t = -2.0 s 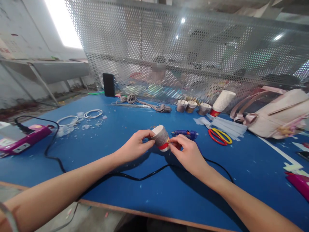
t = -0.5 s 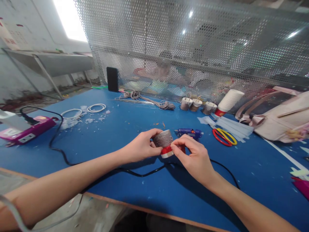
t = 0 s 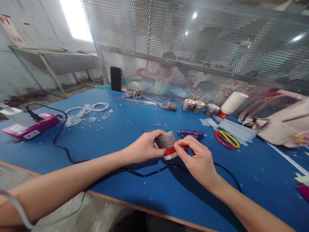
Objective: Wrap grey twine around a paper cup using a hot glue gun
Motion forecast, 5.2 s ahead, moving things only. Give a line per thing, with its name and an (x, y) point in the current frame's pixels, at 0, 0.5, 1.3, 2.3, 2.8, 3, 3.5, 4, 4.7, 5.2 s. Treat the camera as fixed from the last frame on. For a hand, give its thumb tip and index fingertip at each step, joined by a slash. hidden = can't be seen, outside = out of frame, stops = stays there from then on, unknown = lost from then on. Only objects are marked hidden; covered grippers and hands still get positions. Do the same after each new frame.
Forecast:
paper cup wrapped in grey twine: (167, 144) (166, 144) (167, 144) (167, 141) (167, 141) (167, 141) (166, 140) (164, 138) (161, 132) (159, 129)
left hand: (165, 152)/(169, 141) (167, 148)/(167, 140) (165, 149)/(163, 142) (165, 149)/(160, 146) (165, 149)/(159, 146) (165, 149)/(159, 146) (165, 150)/(163, 149) (163, 146)/(163, 146) (158, 141)/(159, 139) (158, 136)/(158, 134)
right hand: (179, 146)/(176, 151) (178, 144)/(177, 149) (176, 145)/(176, 149) (175, 148)/(175, 152) (175, 147)/(176, 151) (175, 147)/(176, 151) (171, 147)/(173, 150) (171, 147)/(172, 148) (172, 180)/(165, 182) (232, 141)/(225, 141)

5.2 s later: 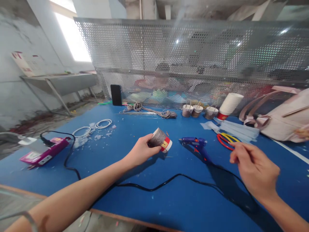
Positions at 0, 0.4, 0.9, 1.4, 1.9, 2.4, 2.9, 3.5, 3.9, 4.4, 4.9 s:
paper cup wrapped in grey twine: (161, 140) (162, 143) (161, 141) (162, 141) (162, 142) (163, 142) (163, 142) (164, 143) (164, 145) (165, 146) (163, 143)
blue hot glue gun: (196, 143) (196, 143) (196, 155) (189, 162) (186, 167) (187, 167) (192, 164) (193, 165) (196, 160) (202, 152) (197, 141)
left hand: (161, 148)/(161, 145) (162, 151)/(162, 148) (160, 149)/(158, 148) (162, 150)/(159, 150) (161, 151)/(158, 151) (162, 151)/(159, 150) (163, 151)/(161, 150) (161, 153)/(161, 151) (161, 154)/(163, 150) (163, 154)/(163, 151) (161, 151)/(161, 147)
right hand: (232, 146)/(226, 146) (193, 148)/(193, 147) (189, 159)/(192, 163) (183, 166)/(185, 167) (185, 170)/(185, 169) (188, 170)/(187, 170) (188, 168)/(190, 169) (188, 168)/(191, 171) (190, 164)/(195, 170) (194, 156)/(202, 167) (192, 142)/(194, 150)

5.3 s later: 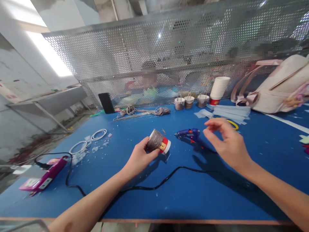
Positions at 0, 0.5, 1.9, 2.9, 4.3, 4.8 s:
paper cup wrapped in grey twine: (159, 142) (158, 142) (163, 153) stops
left hand: (159, 150)/(158, 148) (158, 152)/(156, 151) (163, 160)/(164, 156) (163, 161)/(163, 158) (163, 160)/(163, 159) (164, 160)/(165, 155)
right hand: (203, 129)/(205, 125) (164, 159)/(166, 156) (170, 156)/(171, 158) (171, 155)/(173, 159) (173, 153)/(174, 156) (174, 151)/(175, 155)

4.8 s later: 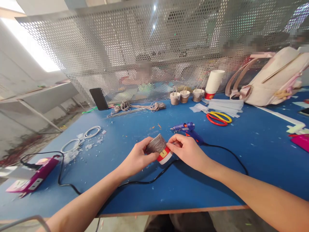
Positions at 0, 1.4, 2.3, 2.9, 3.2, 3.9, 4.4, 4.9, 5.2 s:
paper cup wrapped in grey twine: (159, 149) (162, 149) (162, 148) (160, 142) (163, 142) (162, 142) (162, 142) (162, 144) (163, 145)
left hand: (159, 154)/(159, 150) (162, 158)/(162, 154) (160, 158)/(161, 157) (156, 150)/(157, 148) (152, 149)/(158, 144) (145, 133)/(144, 134) (134, 129)/(132, 125) (140, 131)/(141, 129) (148, 135)/(151, 131)
right hand: (168, 145)/(169, 149) (171, 140)/(170, 145) (178, 137)/(179, 143) (168, 148)/(171, 140) (165, 155)/(165, 135) (166, 150)/(165, 137) (167, 146)/(165, 143) (166, 152)/(166, 139) (166, 157)/(168, 138)

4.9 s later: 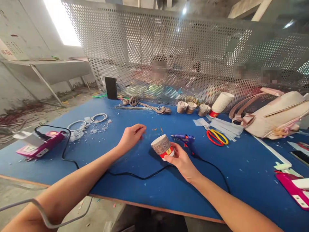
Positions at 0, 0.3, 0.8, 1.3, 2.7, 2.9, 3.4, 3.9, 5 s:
paper cup wrapped in grey twine: (163, 148) (163, 148) (163, 147) (162, 150) (155, 136) (156, 139) (156, 142) (157, 143) (159, 137)
left hand: (146, 130)/(146, 128) (153, 137)/(156, 133) (163, 156)/(162, 151) (164, 158)/(161, 154) (154, 143)/(150, 143) (154, 145)/(151, 143) (157, 149)/(154, 147) (158, 151)/(154, 149) (160, 147)/(161, 144)
right hand: (165, 156)/(167, 143) (163, 159)/(168, 143) (164, 159)/(168, 144) (171, 153)/(169, 155) (161, 211)/(160, 201) (182, 164)/(177, 160) (164, 145)/(164, 151) (165, 146)/(167, 151) (168, 149)/(166, 140)

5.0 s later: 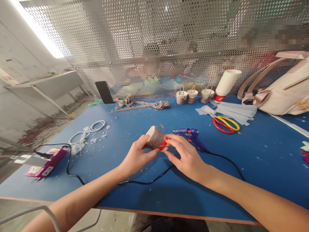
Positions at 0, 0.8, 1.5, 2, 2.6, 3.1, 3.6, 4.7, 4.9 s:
paper cup wrapped in grey twine: (157, 139) (148, 126) (148, 123) (148, 124) stops
blue hot glue gun: (189, 133) (190, 136) (172, 118) (173, 128) (172, 132) (174, 127) (174, 126) (173, 131) (174, 128)
left hand: (159, 150)/(161, 145) (150, 133)/(152, 129) (149, 128)/(150, 126) (150, 130)/(151, 129) (150, 130)/(149, 130) (149, 131)/(150, 128) stops
right hand: (168, 150)/(164, 142) (193, 140)/(192, 136) (167, 123)/(171, 129) (166, 132)/(172, 135) (166, 136)/(170, 136) (167, 132)/(172, 135) (168, 132)/(174, 135) (167, 135)/(171, 139) (167, 133)/(172, 137)

